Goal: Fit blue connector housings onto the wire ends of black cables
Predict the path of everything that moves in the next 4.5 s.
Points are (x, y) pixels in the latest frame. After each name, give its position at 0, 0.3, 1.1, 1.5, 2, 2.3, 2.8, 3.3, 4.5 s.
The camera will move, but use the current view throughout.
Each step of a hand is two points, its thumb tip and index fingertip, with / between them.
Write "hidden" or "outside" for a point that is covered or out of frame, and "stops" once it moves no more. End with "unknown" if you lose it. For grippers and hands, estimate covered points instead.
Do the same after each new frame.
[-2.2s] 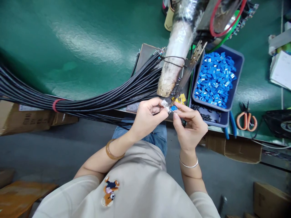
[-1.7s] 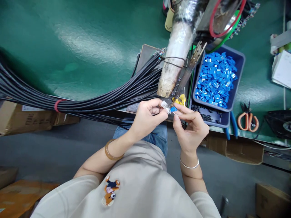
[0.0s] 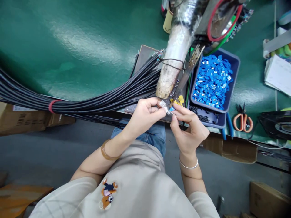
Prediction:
black cable: (155, 108) (154, 109) (131, 129) (143, 127) (155, 123) (156, 122) (155, 123) (153, 117) (155, 115)
blue connector housing: (171, 110) (169, 111) (177, 136) (158, 125) (173, 123) (175, 117) (174, 117) (171, 115) (172, 113)
thin silver solder wire: hidden hidden (191, 106) (189, 109) (178, 107) (186, 101) (182, 104) (178, 106) (179, 103)
left hand: (169, 112)/(167, 110) (167, 111)/(165, 112) (165, 135)/(168, 137) (151, 128)/(148, 136) (166, 126)/(165, 127) (168, 122)/(164, 128) (168, 124)/(166, 126) (165, 118)/(165, 121) (167, 115)/(163, 120)
right hand: (172, 117)/(173, 119) (171, 119)/(172, 122) (213, 125)/(215, 127) (206, 127)/(207, 130) (173, 118)/(176, 122) (175, 123)/(176, 122) (170, 123)/(170, 127) (172, 122)/(173, 122) (173, 119)/(173, 120)

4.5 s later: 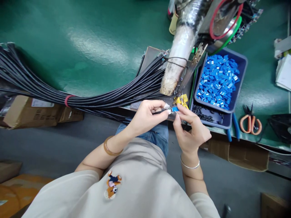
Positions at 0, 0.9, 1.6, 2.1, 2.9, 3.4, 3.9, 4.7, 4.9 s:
black cable: (159, 111) (158, 115) (160, 119) (158, 119) (158, 110) (157, 110) (158, 112) (159, 108) (159, 109)
blue connector housing: (175, 110) (175, 115) (178, 113) (176, 116) (175, 107) (174, 108) (173, 111) (175, 107) (174, 108)
thin silver solder wire: (182, 100) (188, 106) (186, 103) (184, 101) (184, 97) (184, 95) stops
left hand: (171, 112)/(167, 116) (168, 119)/(164, 124) (169, 117)/(173, 116) (169, 120)/(168, 123) (170, 108)/(167, 113) (170, 108)/(166, 114) (172, 112)/(164, 118) (172, 109)/(166, 113) (171, 110)/(166, 114)
right hand: (176, 116)/(176, 117) (171, 123)/(170, 121) (175, 117)/(173, 121) (179, 122)/(176, 123) (174, 115)/(175, 115) (173, 116)/(173, 118) (174, 117)/(175, 119) (174, 114)/(174, 115) (174, 115)/(174, 118)

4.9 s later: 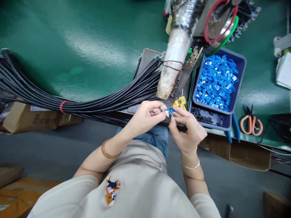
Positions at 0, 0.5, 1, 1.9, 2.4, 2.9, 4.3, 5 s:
black cable: (156, 112) (156, 111) (158, 113) (154, 119) (156, 114) (155, 113) (132, 128) hidden
thin silver solder wire: (182, 97) (182, 98) (182, 99) (182, 109) hidden hidden (202, 112) (210, 122)
left hand: (169, 113)/(164, 118) (170, 111)/(166, 116) (170, 114)/(164, 120) (168, 118)/(166, 122) (172, 111)/(167, 117) (171, 112)/(165, 118) (158, 144)/(157, 148) (153, 118)/(153, 118)
right hand: (172, 118)/(172, 121) (172, 117)/(172, 118) (173, 119)/(174, 121) (197, 127)/(210, 122) (173, 118)/(175, 119) (172, 118)/(172, 120) (216, 130)/(222, 131) (248, 195)/(216, 163)

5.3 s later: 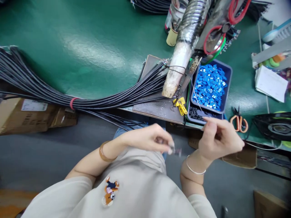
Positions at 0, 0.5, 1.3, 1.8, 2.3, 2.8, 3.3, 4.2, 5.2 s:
black cable: (163, 142) (151, 113) (158, 114) (159, 118) (160, 119) (160, 119) (159, 121) (159, 118) (159, 118)
small black plastic clip: hidden (196, 113) (204, 108) (179, 117) (174, 119) (175, 119) (172, 119) stops
thin silver solder wire: (197, 100) (200, 88) (197, 88) (181, 106) (180, 108) (180, 108) (179, 108) hidden hidden
left hand: (170, 149)/(169, 151) (162, 112)/(159, 113) (170, 117)/(167, 116) (172, 119)/(168, 119) (173, 121)/(173, 120) (173, 123)/(170, 120) (172, 125)/(169, 122) (174, 121)/(169, 121) (175, 123)/(168, 122)
right hand: (214, 121)/(205, 119) (197, 112)/(198, 113) (203, 111)/(202, 113) (181, 117)/(180, 118) (176, 121)/(176, 121) (177, 120)/(177, 120) (173, 120)/(174, 122) (174, 120)/(175, 122) (175, 123)/(173, 119)

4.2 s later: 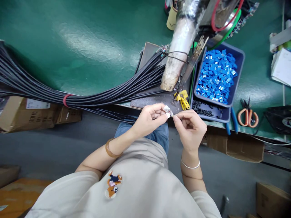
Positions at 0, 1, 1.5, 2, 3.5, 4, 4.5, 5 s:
black cable: (159, 114) (158, 115) (158, 113) (159, 116) (138, 117) (163, 129) (145, 110) (152, 113)
left hand: (174, 118)/(169, 117) (175, 119)/(168, 119) (173, 118)/(167, 120) (171, 118)/(172, 120) (150, 115)/(151, 113) (176, 141)/(176, 129) (157, 103)/(153, 106) (166, 111)/(158, 112)

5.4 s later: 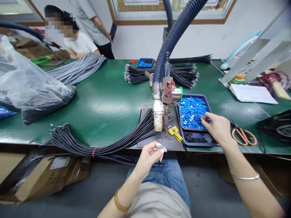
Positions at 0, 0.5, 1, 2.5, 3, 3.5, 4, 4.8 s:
black cable: (156, 150) (154, 147) (157, 145) (158, 148) (158, 144) (157, 142) stops
blue connector housing: hidden (203, 119) (173, 143) (168, 146) (168, 141) (168, 138) stops
thin silver solder wire: hidden hidden (171, 133) (171, 139) (171, 136) (171, 136) (170, 141) (169, 141)
left hand: (167, 149)/(163, 152) (163, 145)/(160, 147) (166, 144)/(164, 146) (168, 148)/(165, 148) (168, 142)/(164, 147) (167, 140)/(166, 142) stops
right hand: (203, 120)/(204, 122) (204, 118)/(205, 119) (176, 145)/(176, 147) (172, 151)/(171, 150) (173, 147)/(173, 149) (172, 145)/(172, 148) stops

